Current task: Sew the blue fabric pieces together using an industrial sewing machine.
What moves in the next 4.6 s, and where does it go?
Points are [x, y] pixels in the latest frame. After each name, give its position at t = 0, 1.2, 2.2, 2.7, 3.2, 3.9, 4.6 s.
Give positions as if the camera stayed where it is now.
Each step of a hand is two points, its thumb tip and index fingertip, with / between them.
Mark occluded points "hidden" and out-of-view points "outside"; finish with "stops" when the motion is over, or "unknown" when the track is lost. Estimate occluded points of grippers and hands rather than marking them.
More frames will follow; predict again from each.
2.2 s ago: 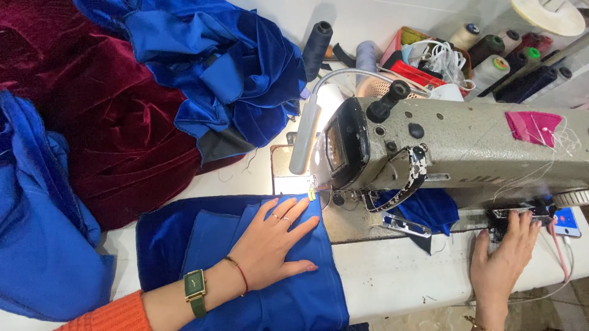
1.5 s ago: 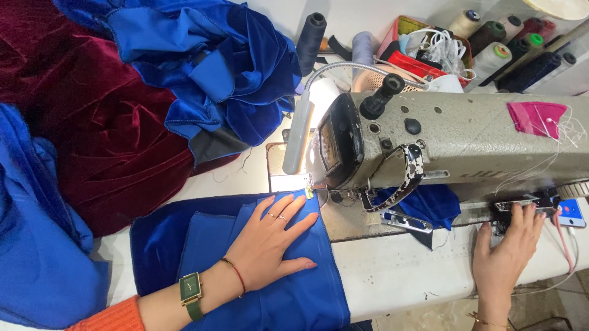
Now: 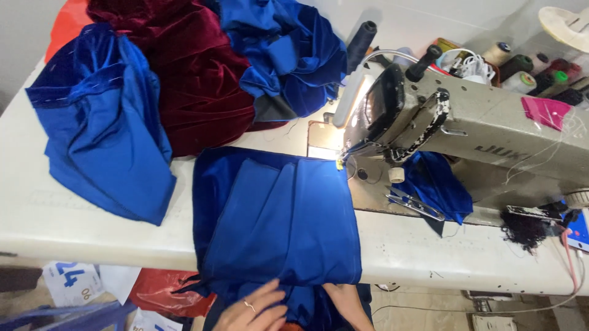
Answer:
blue fabric garment piece: [276, 225] [284, 218] [281, 213] [279, 218] [270, 221] [265, 226] [268, 222]
metal thread snips: [415, 204] [415, 204] [415, 204] [401, 186] [317, 291] outside outside
left hand: [284, 315]/[284, 309] [181, 290]/[190, 268] [182, 283]/[186, 276] [169, 295]/[177, 286] [173, 299]/[170, 311] [195, 321]/[195, 330] [203, 311]/[203, 318]
right hand: [322, 279]/[323, 274] [318, 272]/[321, 257] [404, 252]/[390, 243] [409, 192]/[410, 189] [328, 268]/[319, 265] [211, 302]/outside [215, 315]/outside

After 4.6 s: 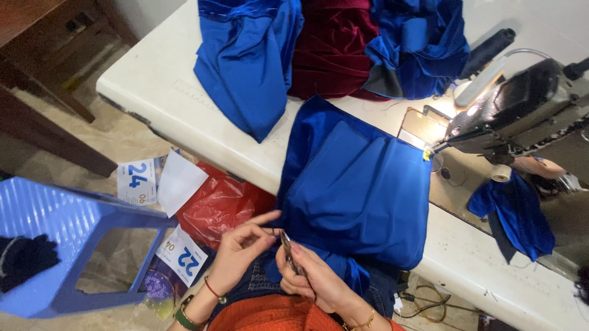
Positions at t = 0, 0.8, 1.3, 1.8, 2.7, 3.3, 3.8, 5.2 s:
blue fabric garment piece: [352, 188] [362, 204] [313, 208] [288, 210] [368, 264] [370, 267] [377, 259] [342, 222]
metal thread snips: [292, 255] [491, 324] outside outside [456, 256] [429, 244] [474, 261] [556, 292]
left hand: [272, 239]/[271, 245] [361, 246]/[356, 258] unknown
right hand: [288, 243]/[285, 268] [457, 303]/[452, 312] outside outside [436, 258]/[438, 249] [424, 245]/[418, 239] [419, 248]/[423, 237] [538, 306]/[540, 286]

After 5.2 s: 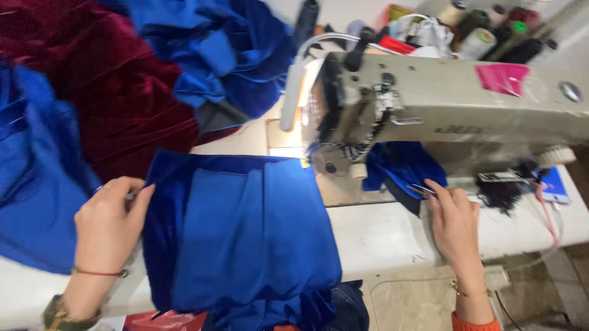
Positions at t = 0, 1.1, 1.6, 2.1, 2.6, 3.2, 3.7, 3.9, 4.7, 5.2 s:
blue fabric garment piece: [244, 234] [253, 217] [254, 212] [239, 228] [242, 220] [250, 216] [204, 268] [126, 182] [158, 174] [151, 178]
metal thread snips: [424, 191] [379, 229] stops
left hand: [148, 192]/[141, 194] [189, 287]/[185, 276] [154, 304]/[170, 298] [136, 324]/[150, 324] [172, 311]/[172, 316] [172, 323]/[176, 315] outside/[5, 215] outside [182, 303]/[166, 303] [123, 309]/[124, 305]
right hand: [432, 200]/[427, 182] [291, 268]/[293, 244] [303, 250]/[309, 226] [323, 251]/[323, 231] [315, 252]/[317, 229] [322, 255]/[320, 230] [301, 266]/[285, 244] [246, 107]/[221, 96] [237, 156]/[233, 144] [180, 226]/[182, 221]

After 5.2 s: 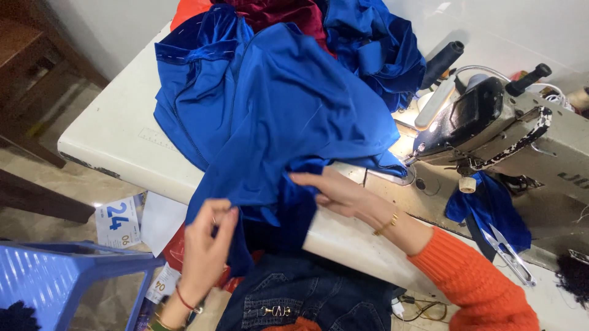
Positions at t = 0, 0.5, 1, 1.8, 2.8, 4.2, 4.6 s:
blue fabric garment piece: [290, 129] [299, 121] [307, 129] [317, 127] [329, 151] [333, 141] [333, 142]
metal thread snips: [506, 255] [506, 255] [506, 255] [506, 255] [506, 255] [506, 255] [539, 247]
left hand: [232, 212]/[231, 211] [243, 121]/[241, 108] [223, 118]/[224, 115] [338, 159]/[336, 152] [407, 211]/[410, 206] [415, 213]/[418, 211] [415, 217]/[418, 213]
right hand: [291, 173]/[290, 172] [369, 47]/[358, 51] [346, 212]/[342, 195] [355, 156]/[358, 143] [417, 210]/[420, 208] [457, 227]/[462, 219] [499, 267]/[507, 260]

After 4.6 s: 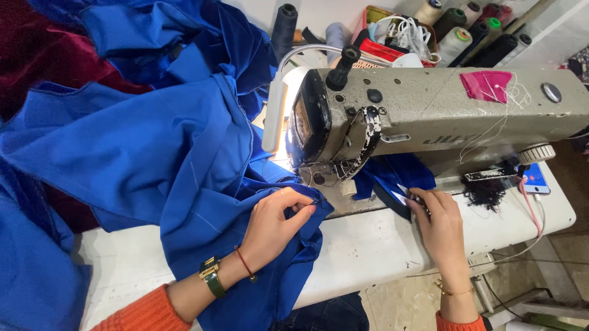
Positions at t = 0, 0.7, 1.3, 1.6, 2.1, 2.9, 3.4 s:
blue fabric garment piece: [189, 175] [189, 175] [190, 171] [192, 172] [191, 173] [190, 171] [202, 168]
metal thread snips: [412, 200] [412, 209] [337, 216] [333, 212] [338, 212] [371, 206] [488, 188]
right hand: [408, 201]/[411, 191] [403, 218]/[411, 206] [328, 219]/[339, 221] [321, 212]/[340, 224] [329, 211]/[343, 225] [360, 216]/[366, 200] [476, 183]/[491, 205]

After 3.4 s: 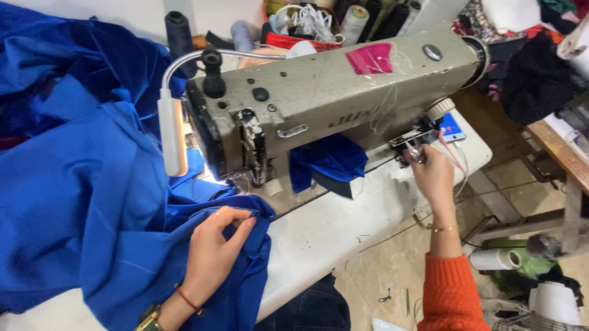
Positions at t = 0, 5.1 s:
blue fabric garment piece: [120, 216] outside
right hand: [404, 151]/[421, 167] outside

